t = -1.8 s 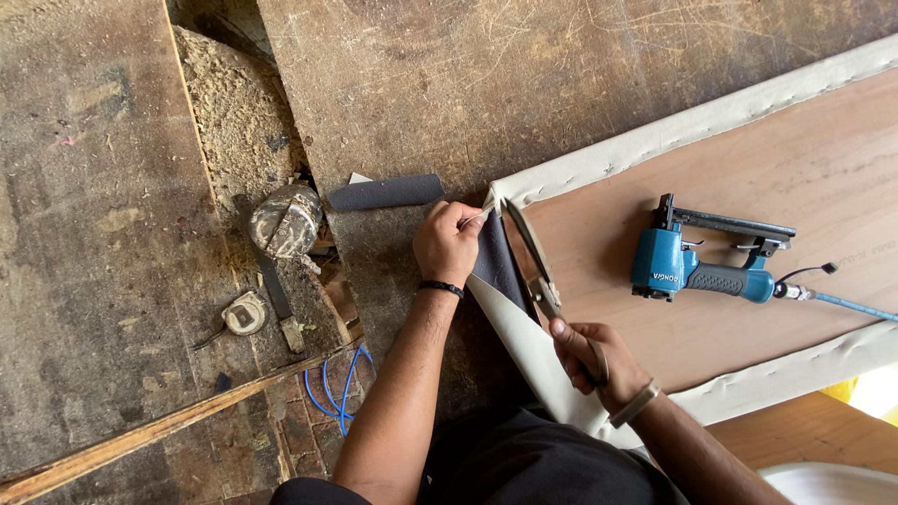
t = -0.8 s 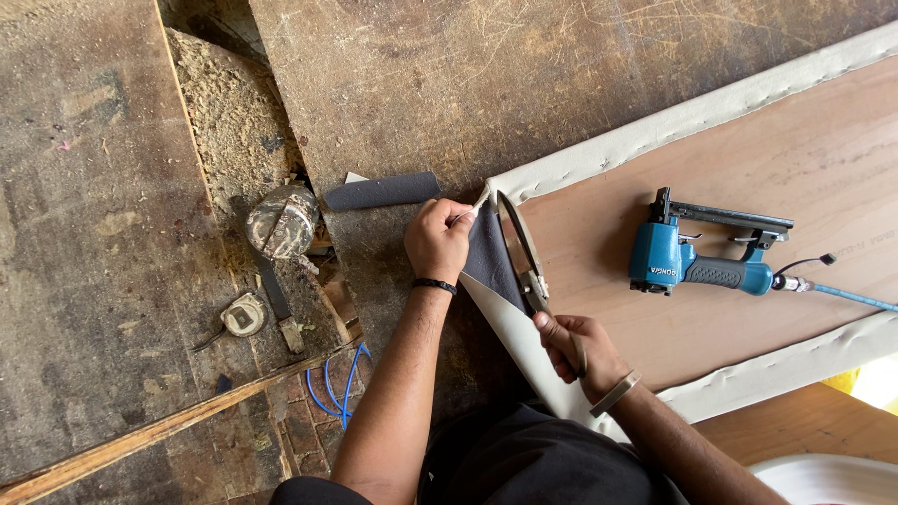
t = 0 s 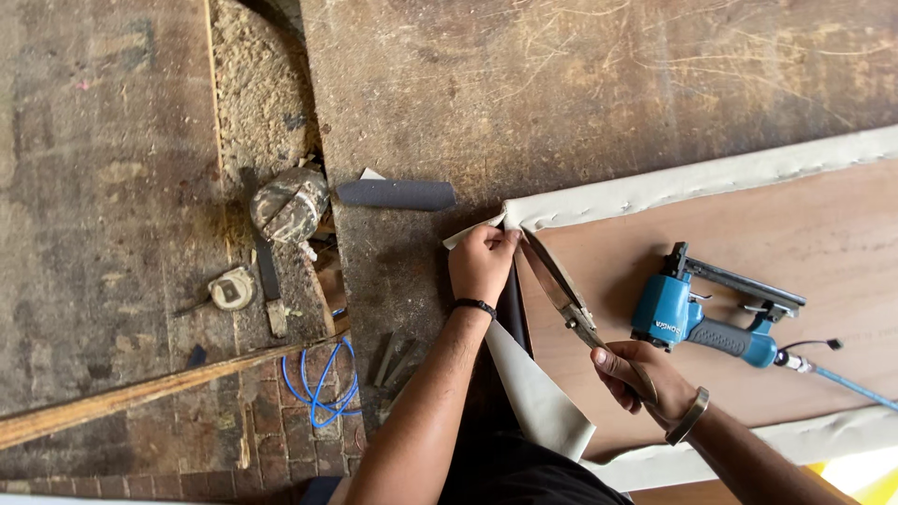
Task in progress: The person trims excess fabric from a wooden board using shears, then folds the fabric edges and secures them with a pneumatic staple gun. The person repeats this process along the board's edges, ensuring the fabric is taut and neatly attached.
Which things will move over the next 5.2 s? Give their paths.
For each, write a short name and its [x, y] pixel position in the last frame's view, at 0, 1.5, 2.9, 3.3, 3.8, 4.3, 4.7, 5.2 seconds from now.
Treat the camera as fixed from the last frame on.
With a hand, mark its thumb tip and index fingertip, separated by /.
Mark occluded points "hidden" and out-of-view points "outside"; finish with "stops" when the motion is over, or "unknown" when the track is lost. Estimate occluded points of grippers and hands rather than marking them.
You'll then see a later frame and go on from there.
large metal shears: [577, 317] [593, 286] [604, 157] [619, 308] [635, 412] outside outside outside
cream upholstery fabric with dark backing: [516, 348] [517, 341] [505, 322] [510, 334] [485, 304] [501, 325] stops
left hand: [515, 231]/[500, 240] [505, 232]/[501, 238] [476, 230]/[449, 203] [475, 250]/[485, 227] [583, 457]/[576, 419] [550, 453]/[544, 449] [546, 449]/[541, 450] [545, 443]/[541, 442]
right hand: [598, 351]/[617, 382] [610, 319]/[642, 341] [592, 190]/[608, 216] [612, 346]/[621, 368] [629, 458]/[643, 474] outside outside outside

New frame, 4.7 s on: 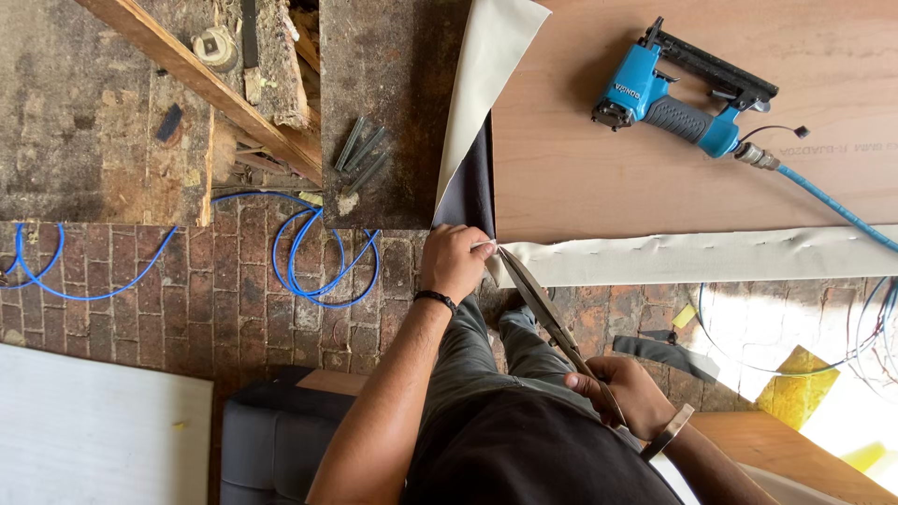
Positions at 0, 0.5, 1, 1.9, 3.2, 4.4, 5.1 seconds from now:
large metal shears: [561, 338] [567, 339] [563, 337] [576, 349] [574, 352] [578, 351] [580, 348]
left hand: [491, 243]/[486, 245] [491, 242]/[488, 242] [485, 251]/[488, 251] [485, 250]/[481, 250] [490, 257]/[488, 256] [485, 261]/[474, 264] [488, 268]/[488, 271]
right hand: [568, 378]/[592, 399] [566, 377]/[592, 401] [553, 381]/[595, 396] [579, 398]/[605, 417] [569, 398]/[596, 414] [576, 401]/[599, 411] [583, 387]/[604, 400]

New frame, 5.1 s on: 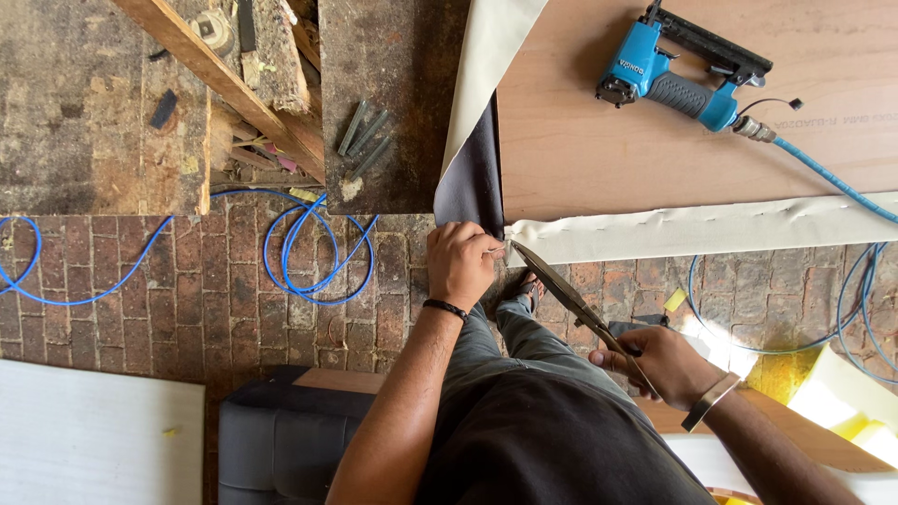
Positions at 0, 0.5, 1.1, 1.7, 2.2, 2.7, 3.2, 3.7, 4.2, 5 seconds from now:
large metal shears: [591, 320] [601, 302] [601, 308] [598, 305] [594, 331] [599, 318] [596, 313] [600, 314] [614, 315] [505, 347]
left hand: [497, 245]/[497, 248] [495, 247]/[497, 252] [502, 255]/[504, 239] [492, 252]/[497, 257] [485, 254]/[494, 259] [486, 255]/[496, 262] [487, 256]/[495, 263] [488, 258]/[494, 266] [480, 260]/[485, 263] [504, 243]/[496, 241]
right hand: [595, 357]/[615, 370] [609, 349]/[645, 358] [616, 349]/[646, 368] [606, 348]/[629, 356] [604, 362]/[624, 381] [609, 355]/[640, 374] [611, 353]/[633, 362] [612, 352]/[639, 371] [630, 358]/[648, 364] [513, 391]/[501, 419]

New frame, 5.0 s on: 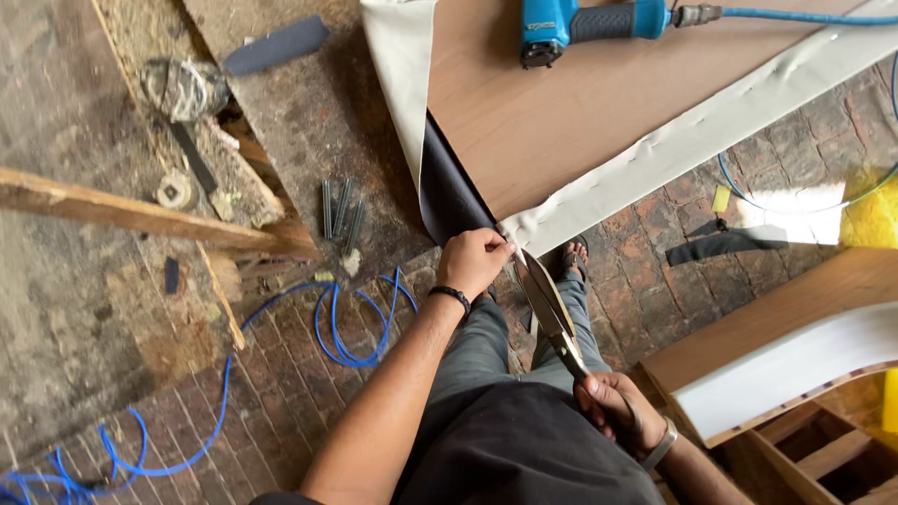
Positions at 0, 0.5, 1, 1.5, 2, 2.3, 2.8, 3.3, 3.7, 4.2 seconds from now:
large metal shears: [561, 341] [537, 340] [537, 334] [528, 322] [514, 316] [501, 314] [488, 261] [492, 287] [569, 272] [575, 295]
small cream and grey fabric scrap: hidden hidden hidden hidden hidden hidden [514, 234] [494, 206] [456, 194] [446, 160]
left hand: [510, 244]/[503, 246] [510, 241]/[509, 249] [503, 240]/[503, 245] [505, 243]/[502, 245] [497, 244]/[494, 246] [487, 243]/[483, 245] [479, 230]/[480, 242] [467, 210]/[465, 221] [446, 202]/[453, 207] [441, 210]/[420, 186]
right hand: [588, 382]/[591, 412] [558, 370]/[549, 398] [556, 368]/[552, 398] [541, 357]/[542, 382] [519, 351]/[517, 377] [499, 352]/[493, 380] [471, 302]/[455, 304] [481, 331]/[470, 348] [548, 312]/[548, 323] [582, 349]/[592, 357]

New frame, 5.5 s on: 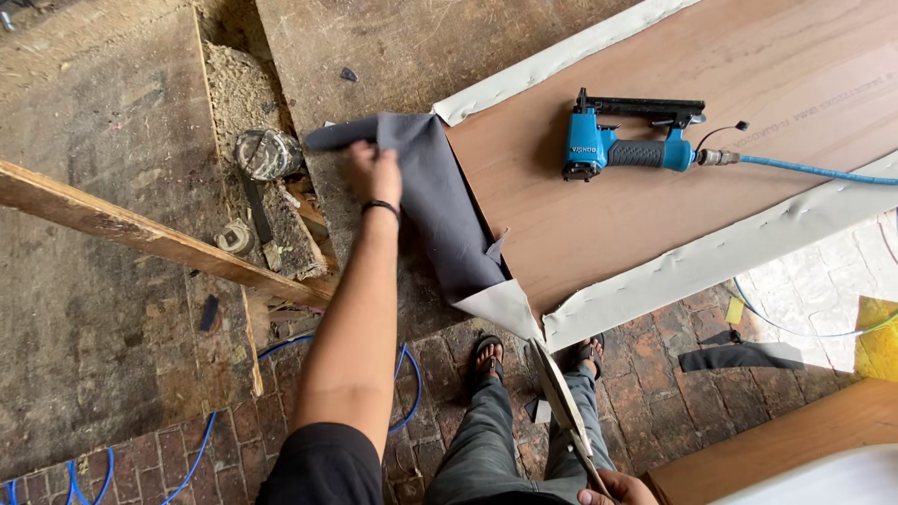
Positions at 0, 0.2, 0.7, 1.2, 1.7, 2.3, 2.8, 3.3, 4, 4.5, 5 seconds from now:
large metal shears: [572, 432] [576, 441] [550, 412] [533, 393] [495, 327] [474, 283] [472, 276] [474, 280] [453, 223] [442, 193] [434, 172]
cream upholstery fabric with dark backing: [449, 217] [460, 218] [460, 239] [455, 242] [457, 233] [460, 233] [455, 209] [447, 206] [446, 202] [446, 186] [451, 178]
left hand: [387, 150]/[371, 139] [441, 231]/[431, 204] [489, 359]/[487, 358] [477, 372]/[485, 377] [475, 372]/[475, 377] [467, 376]/[475, 375] [414, 188]/[424, 163] [396, 150]/[392, 151] [395, 149]/[399, 171] stops
right hand: [581, 483]/[587, 492] [580, 488]/[591, 499] [560, 479]/[565, 480] [530, 432]/[540, 443] [485, 370]/[507, 386] [458, 312]/[472, 330] [466, 297]/[485, 325] [472, 304]/[485, 328] [435, 247]/[447, 263] [428, 213]/[450, 238] [422, 194]/[444, 215]

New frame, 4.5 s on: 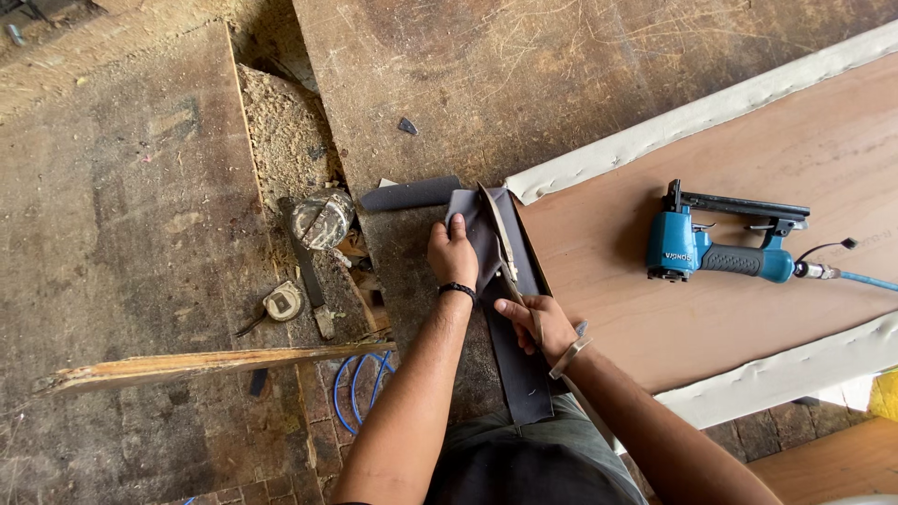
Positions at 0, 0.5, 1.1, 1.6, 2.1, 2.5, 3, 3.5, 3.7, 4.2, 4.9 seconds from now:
large metal shears: [508, 269] [501, 249] [451, 166] [435, 162] [435, 162] [435, 162] [435, 162] hidden hidden hidden hidden
fabric-edged wooden board: [723, 245] [723, 245] [723, 245] [723, 245] [743, 230] [723, 259] [752, 286] [853, 359] [849, 387] [809, 403] [809, 403]
cream upholstery fabric with dark backing: [519, 274] [526, 267] [526, 267] [535, 305] [527, 300] [549, 310] [572, 343] [642, 445] [640, 454] [653, 442] [660, 425]
blue pneumatic staple gun: [718, 238] [718, 238] [718, 238] [718, 238] [718, 238] [718, 238] [718, 238] [788, 340] [795, 321] [821, 364] [821, 364]
long dark fabric strip: hidden [500, 309] [445, 252] stops
small cream and grey fabric scrap: [571, 342] [571, 342] [571, 342] [571, 342] [594, 357] hidden hidden hidden hidden hidden hidden
left hand: [458, 216]/[460, 234] [453, 215]/[455, 229] [445, 247]/[425, 233] [553, 334]/[536, 350] [550, 346]/[532, 340] [519, 430]/[526, 429] [617, 425]/[612, 448] outside outside [692, 491]/[685, 478] [663, 452]/[629, 412]
right hand: [499, 303]/[519, 327] [494, 283]/[516, 305] [442, 198]/[447, 197] [556, 267]/[554, 268] [603, 353]/[603, 343] outside/[525, 475] [698, 402]/[688, 383] [814, 395]/[803, 360] [820, 373]/[808, 344] [663, 469]/[691, 470] [678, 445]/[699, 458]

